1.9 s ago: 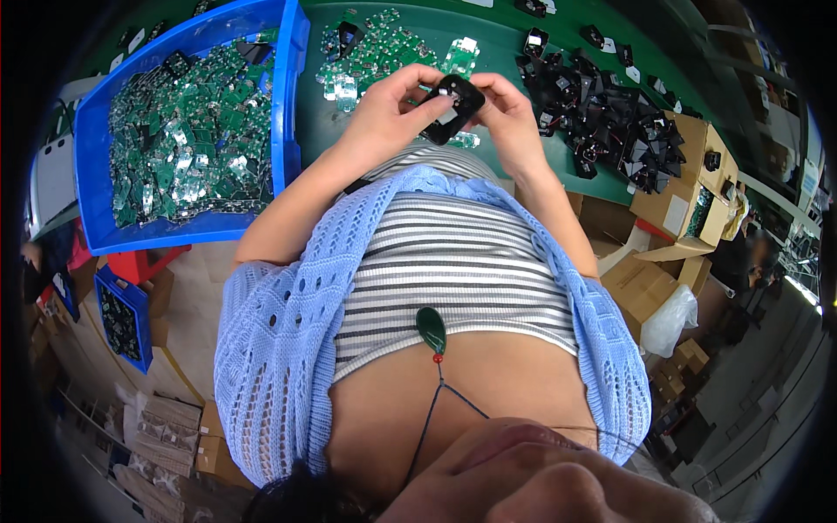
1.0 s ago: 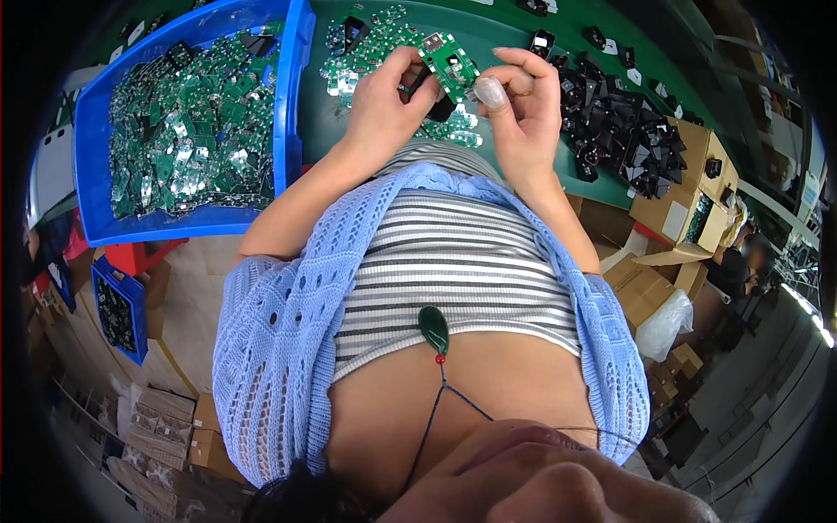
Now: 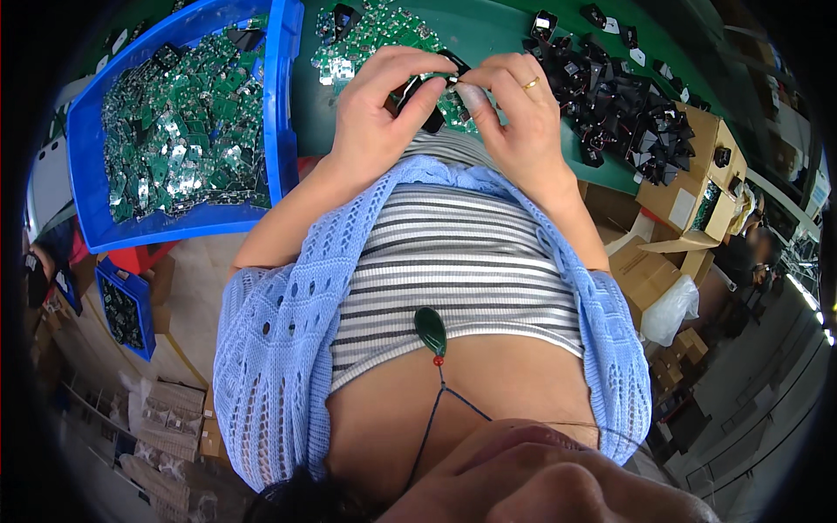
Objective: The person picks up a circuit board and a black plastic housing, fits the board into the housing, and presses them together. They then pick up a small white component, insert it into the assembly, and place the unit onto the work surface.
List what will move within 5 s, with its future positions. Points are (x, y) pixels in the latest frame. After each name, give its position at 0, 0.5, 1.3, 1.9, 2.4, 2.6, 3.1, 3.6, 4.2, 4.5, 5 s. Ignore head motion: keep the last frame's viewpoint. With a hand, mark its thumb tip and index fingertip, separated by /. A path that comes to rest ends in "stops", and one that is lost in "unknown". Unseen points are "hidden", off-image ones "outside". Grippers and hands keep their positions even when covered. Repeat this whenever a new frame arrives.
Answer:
black plastic housing: (421, 105) (428, 106) (406, 89) (398, 83) (397, 89) (399, 91) (402, 80) (396, 77) (414, 66) (429, 65) (438, 60)
green circuit board: (446, 81) (455, 94) (444, 87) (441, 69) (436, 63) (438, 66) (445, 58) (432, 54) (451, 60) (428, 94) (454, 64)
left hand: (441, 82)/(449, 65) (444, 90)/(455, 70) (430, 81)/(435, 62) (429, 72)/(431, 26) (438, 60)/(431, 26) (428, 71)/(441, 30) (432, 63)/(444, 25) (422, 59)/(427, 27) (413, 40)/(412, 13) (428, 76)/(424, 48) (430, 59)/(425, 41)
right hand: (468, 89)/(471, 79) (464, 88)/(473, 77) (460, 84)/(463, 70) (460, 87)/(469, 79) (454, 94)/(455, 82) (448, 94)/(451, 82) (445, 82)/(455, 55) (436, 58)/(444, 47) (461, 78)/(482, 45) (436, 113)/(435, 84) (463, 73)/(469, 59)

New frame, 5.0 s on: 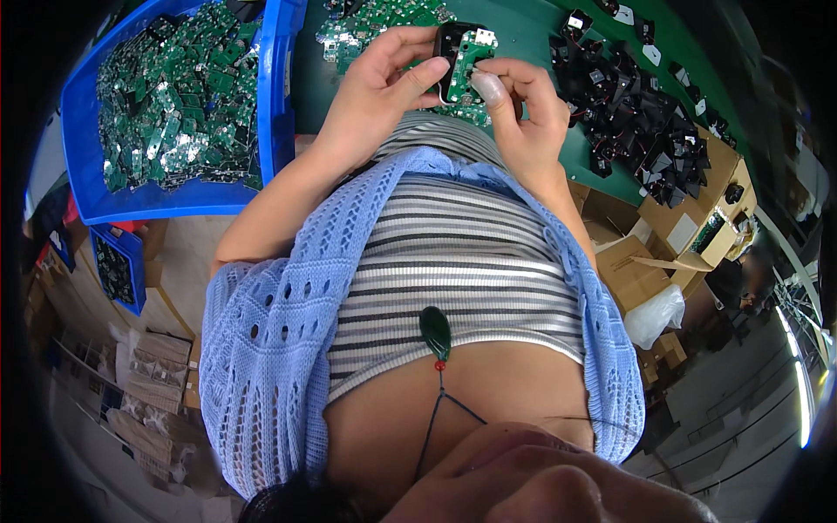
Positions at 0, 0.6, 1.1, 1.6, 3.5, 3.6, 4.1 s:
black plastic housing: (454, 60) (453, 36) (410, 8) hidden hidden hidden hidden
green circuit board: (471, 65) (454, 35) (410, 8) hidden hidden hidden hidden
green circuit board: hidden hidden hidden hidden (477, 71) (462, 78) (447, 73)
left hand: (445, 61)/(442, 36) (449, 41)/(438, 17) (401, 4)/outside outside (430, 74)/(438, 47) (427, 73)/(432, 44) (449, 76)/(451, 52)
right hand: (480, 77)/(488, 62) (462, 47)/(470, 39) outside outside (492, 86)/(482, 69) (483, 82)/(486, 69) (468, 81)/(481, 65)

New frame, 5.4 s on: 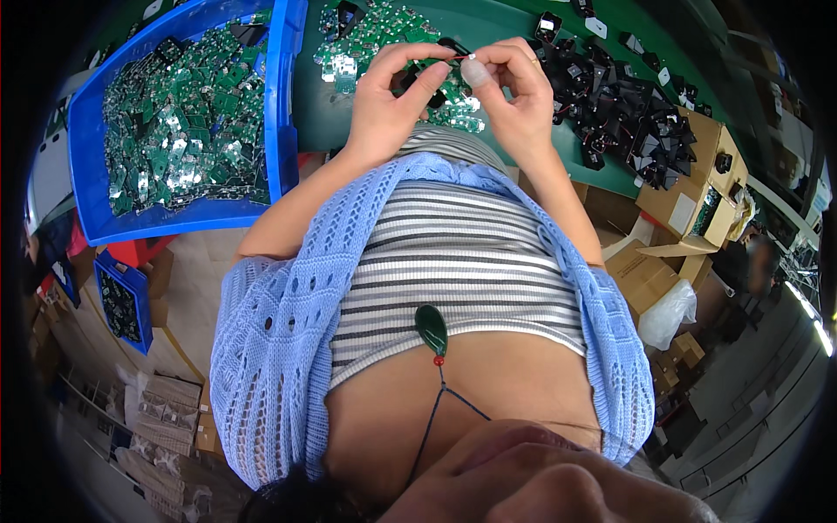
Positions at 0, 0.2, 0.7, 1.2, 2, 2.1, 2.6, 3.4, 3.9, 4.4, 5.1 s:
black plastic housing: (421, 84) (421, 82) (433, 79) (422, 73) (425, 77) (422, 77) (405, 77) (401, 75) (410, 71) (417, 70) (416, 73)
green circuit board: (447, 72) (446, 63) (461, 72) (451, 62) (457, 77) (456, 71) (442, 52) (438, 47) (441, 39) (454, 45) (451, 58)
left hand: (449, 73)/(450, 55) (447, 72)/(445, 56) (451, 68)/(457, 53) (451, 69)/(450, 56) (451, 79)/(461, 61) (455, 83)/(454, 40) (425, 74)/(430, 28) (423, 65)/(434, 16) (430, 61)/(438, 19) (436, 61)/(442, 21) (423, 69)/(426, 45)
right hand: (472, 64)/(478, 60) (467, 67)/(470, 58) (481, 54)/(485, 51) (469, 72)/(472, 60) (472, 76)/(483, 70) (469, 78)/(477, 73) (454, 77)/(462, 68) (457, 70)/(455, 62) (454, 58)/(451, 46) (455, 60)/(463, 44) (473, 66)/(490, 43)

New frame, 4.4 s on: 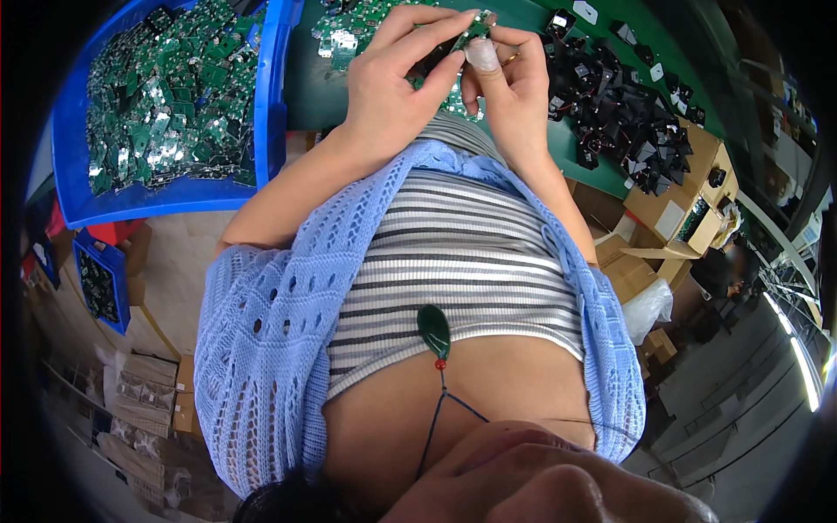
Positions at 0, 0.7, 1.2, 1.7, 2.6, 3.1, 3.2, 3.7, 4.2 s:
black plastic housing: (433, 56) (426, 58) (446, 45) (448, 45) (444, 31) (411, 22) (405, 25) outside hidden
green circuit board: (475, 34) (466, 46) (451, 65) (448, 45) (444, 31) (411, 22) (405, 25) hidden hidden
left hand: (455, 49)/(469, 8) (434, 54)/(439, 29) (445, 48)/(444, 29) (446, 49)/(434, 34) (442, 30)/(434, 17) (413, 13)/(412, 10) (404, 16)/(401, 7) outside outside
right hand: (474, 50)/(481, 33) (490, 57)/(509, 36) (462, 77)/(467, 66) (456, 59)/(467, 53) (449, 44)/(458, 32) outside outside outside outside

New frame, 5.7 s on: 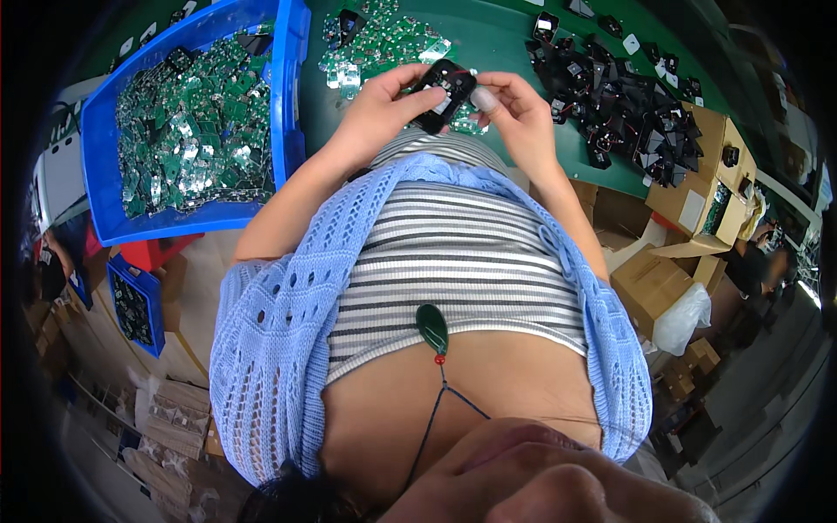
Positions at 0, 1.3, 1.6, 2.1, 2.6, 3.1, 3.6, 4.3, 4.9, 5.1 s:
black plastic housing: (442, 95) (440, 107) (420, 91) (414, 77) (405, 78) (401, 80) (409, 86) (407, 75) (435, 72) (434, 69)
green circuit board: (472, 99) (459, 82) (451, 73) (449, 66) (443, 68) (435, 60) (441, 63) (445, 57) (419, 99) (419, 91)
left hand: (443, 91)/(449, 77) (463, 97)/(466, 81) (446, 77)/(460, 56) (453, 74)/(448, 62) (434, 72)/(433, 39) (429, 70)/(432, 37) (435, 73)/(440, 42) (438, 61)/(438, 30) (431, 79)/(442, 63) (426, 80)/(431, 54)
right hand: (478, 96)/(474, 79) (472, 91)/(479, 62) (477, 77)/(484, 68) (466, 83)/(472, 67) (469, 90)/(472, 80) (461, 90)/(458, 75) (464, 106)/(455, 92) (445, 67)/(457, 53) (440, 110)/(432, 87) (446, 104)/(430, 90)

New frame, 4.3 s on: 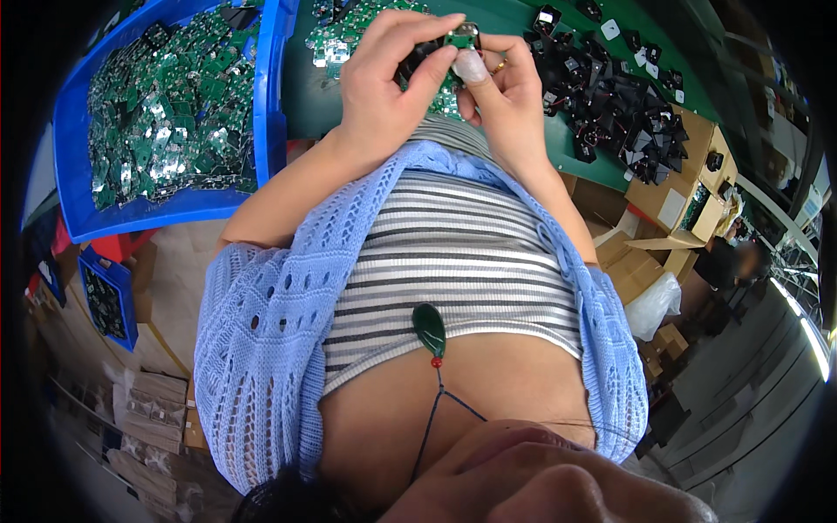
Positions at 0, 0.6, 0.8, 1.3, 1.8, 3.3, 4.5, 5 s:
black plastic housing: (420, 63) (442, 59) (440, 56) (449, 47) (425, 25) hidden hidden hidden
green circuit board: (460, 47) (426, 88) (427, 80) (452, 46) (425, 25) hidden hidden hidden
black plastic housing: hidden hidden hidden hidden hidden (385, 74) (418, 63) (416, 66)
green circuit board: hidden hidden hidden hidden hidden hidden (502, 41) (459, 44)
left hand: (454, 51)/(461, 19) (439, 67)/(449, 51) (431, 67)/(438, 40) (448, 60)/(430, 44) (427, 21)/(418, 20) (391, 72)/(391, 73) (421, 54)/(422, 37) (427, 52)/(431, 26)
right hand: (459, 57)/(469, 43) (446, 101)/(442, 77) (452, 95)/(441, 80) (460, 62)/(468, 51) outside (411, 22)/(398, 3) (507, 52)/(511, 29) (485, 61)/(502, 27)

